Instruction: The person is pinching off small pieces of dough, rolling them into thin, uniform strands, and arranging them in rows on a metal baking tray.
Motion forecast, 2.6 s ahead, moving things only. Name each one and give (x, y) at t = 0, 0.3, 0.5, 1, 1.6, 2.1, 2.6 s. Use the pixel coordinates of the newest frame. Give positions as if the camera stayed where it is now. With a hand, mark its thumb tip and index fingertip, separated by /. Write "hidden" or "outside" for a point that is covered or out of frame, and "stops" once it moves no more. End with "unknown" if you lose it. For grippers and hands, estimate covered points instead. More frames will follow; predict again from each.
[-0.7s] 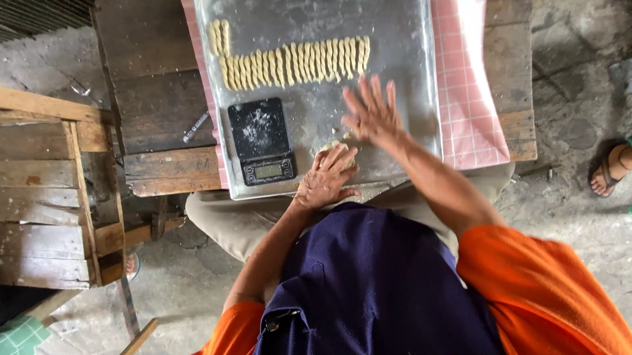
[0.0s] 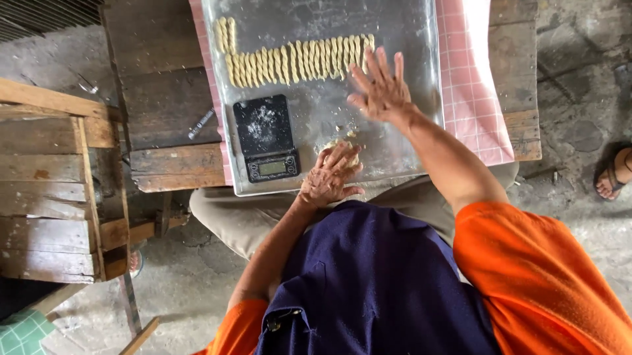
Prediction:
right hand: (349, 94)/(348, 57) (359, 74)/(364, 37) (348, 121)/(348, 85) (352, 115)/(347, 75) (363, 61)/(370, 26) (352, 76)/(361, 39) (341, 84)/(347, 50)

